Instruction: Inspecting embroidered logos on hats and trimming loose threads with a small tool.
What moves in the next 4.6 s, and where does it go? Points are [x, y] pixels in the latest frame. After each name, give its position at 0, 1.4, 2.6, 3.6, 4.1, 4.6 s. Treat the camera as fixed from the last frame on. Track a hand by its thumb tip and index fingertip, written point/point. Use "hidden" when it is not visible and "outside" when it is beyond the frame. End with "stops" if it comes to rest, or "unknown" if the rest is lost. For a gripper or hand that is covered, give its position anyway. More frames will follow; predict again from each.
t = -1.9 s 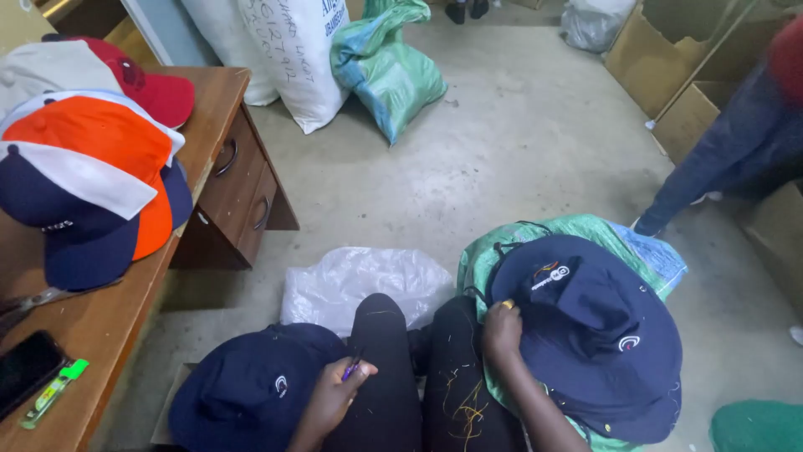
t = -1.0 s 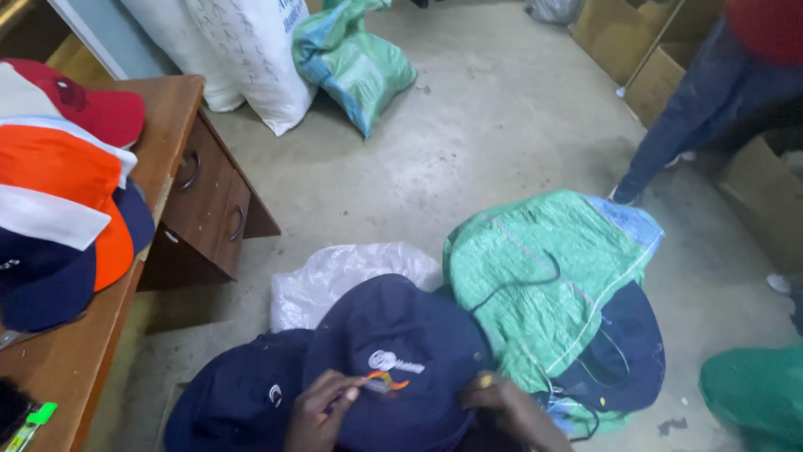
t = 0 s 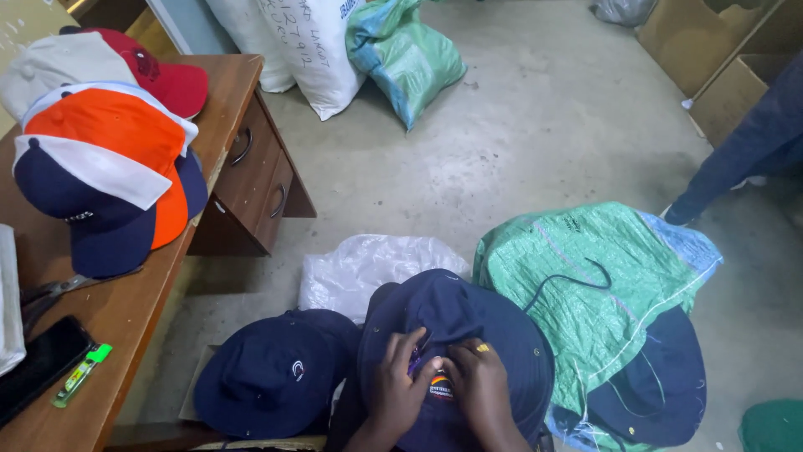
purple thread snips: [417, 360] hidden [422, 390] [407, 393] [433, 392] [442, 390]
left hand: [438, 364]/[424, 332] [436, 385]/[435, 359] [435, 398]/[432, 360] [419, 392]/[415, 368] [433, 400]/[433, 381] [438, 399]/[443, 383]
right hand: [446, 365]/[450, 354] [469, 361]/[468, 374] [462, 384]/[464, 383] [451, 401]/[456, 366] [461, 379]/[460, 378] [463, 374]/[464, 379]

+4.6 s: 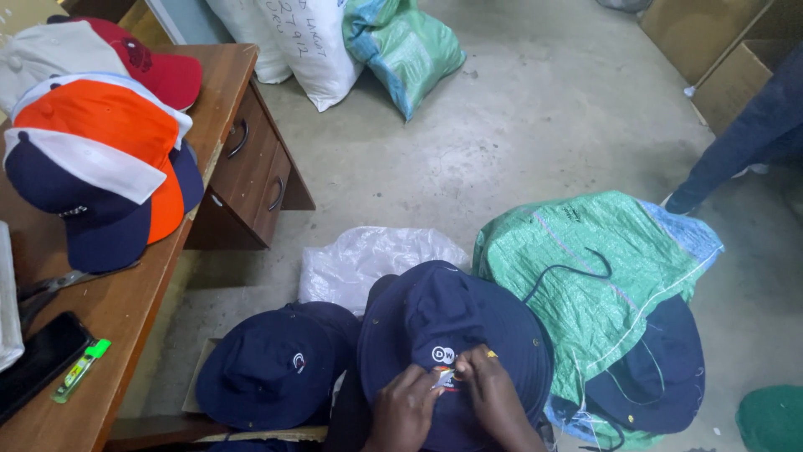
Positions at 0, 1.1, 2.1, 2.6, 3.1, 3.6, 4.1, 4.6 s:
navy bucket hat with DW Akademie logo: [452, 343] [453, 345] [425, 307] [415, 304] [455, 339] [452, 338] [451, 338] [450, 345]
purple thread snips: [439, 382] [446, 383] [364, 334] [352, 352] [386, 348] [396, 357] [407, 366] [420, 378]
left hand: [435, 391]/[440, 375] [438, 397]/[443, 381] [394, 314]/[387, 331] [388, 351]/[373, 350] [416, 358]/[402, 367] [409, 370]/[394, 331] [417, 380]/[426, 353] [416, 383]/[431, 363]
right hand: [460, 366]/[461, 370] [467, 383]/[464, 383] [519, 382]/[509, 372] [527, 350]/[482, 339] unknown

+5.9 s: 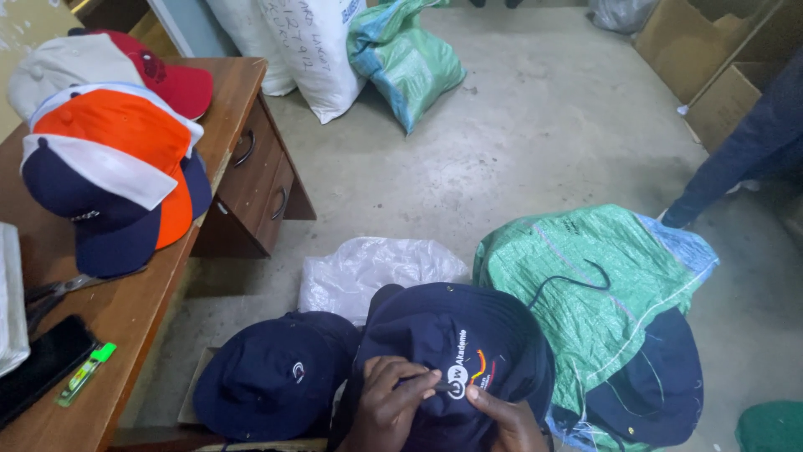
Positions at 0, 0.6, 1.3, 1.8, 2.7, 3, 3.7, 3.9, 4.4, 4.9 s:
right hand: [472, 395]/[465, 368] [472, 397]/[471, 358] [471, 404]/[467, 372] [472, 404]/[464, 383] [470, 412]/[467, 379] [471, 410]/[464, 385] [471, 411]/[466, 384] [469, 414]/[467, 382] [473, 412]/[468, 385] [467, 418]/[469, 389]

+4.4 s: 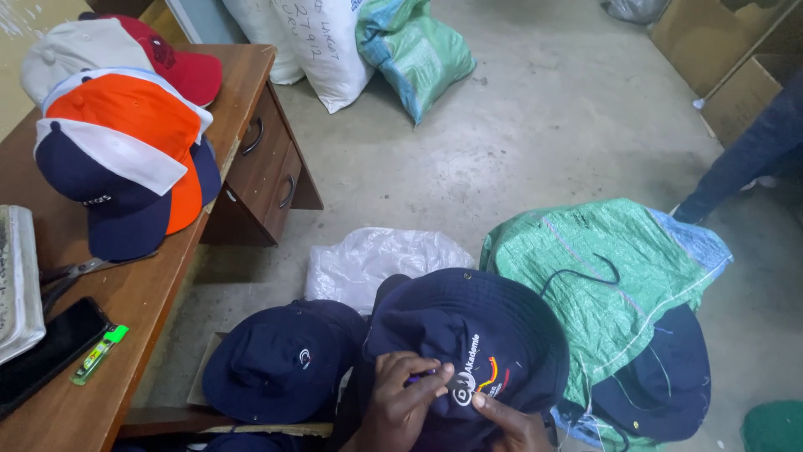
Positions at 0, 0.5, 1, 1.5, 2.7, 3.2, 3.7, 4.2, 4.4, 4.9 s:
purple thread snips: [429, 375] [435, 378] [431, 392] [435, 390] [437, 386] [441, 383] [444, 379] [448, 376] [450, 377] [445, 386]
left hand: [443, 390]/[452, 372] [443, 386]/[447, 370] [440, 401]/[445, 377] [440, 399]/[442, 373] [438, 389]/[440, 372] [403, 357]/[387, 312] [386, 346]/[381, 314] [450, 392]/[449, 355] [450, 390]/[453, 358] [445, 390]/[440, 356]

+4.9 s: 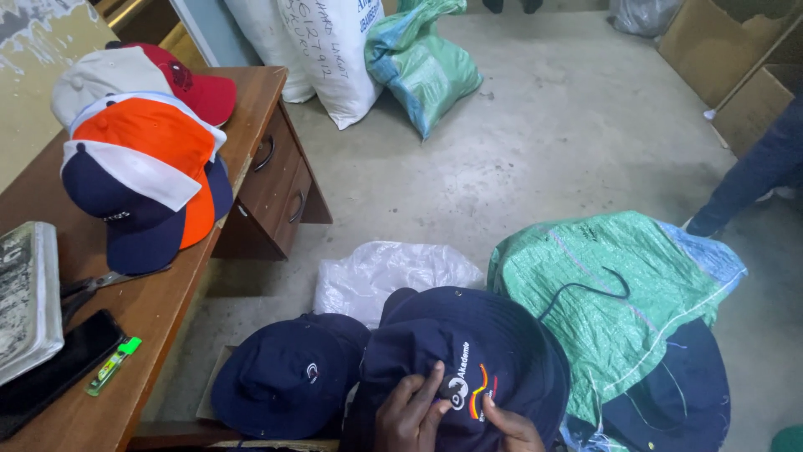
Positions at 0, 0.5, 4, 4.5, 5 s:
navy bucket hat with DW Akademie logo: [462, 368] [460, 365] hidden hidden [482, 352]
purple thread snips: [445, 399] [440, 392] hidden [53, 429] [53, 429]
green lighter: [114, 365] [114, 365] [114, 365] [157, 343] [454, 401]
left hand: [446, 403]/[440, 369] [440, 398]/[438, 365] [109, 400]/[97, 386] [159, 355]/[141, 334] [440, 397]/[460, 399]
right hand: [488, 411]/[475, 398] [482, 432]/[479, 406] unknown

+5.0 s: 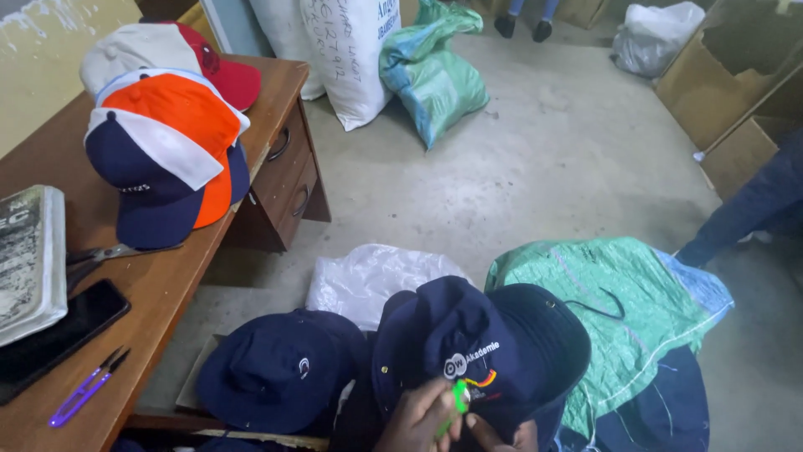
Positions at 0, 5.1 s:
green lighter: [455, 404] [142, 317]
left hand: [445, 398]/[462, 402] [156, 317]/[129, 311]

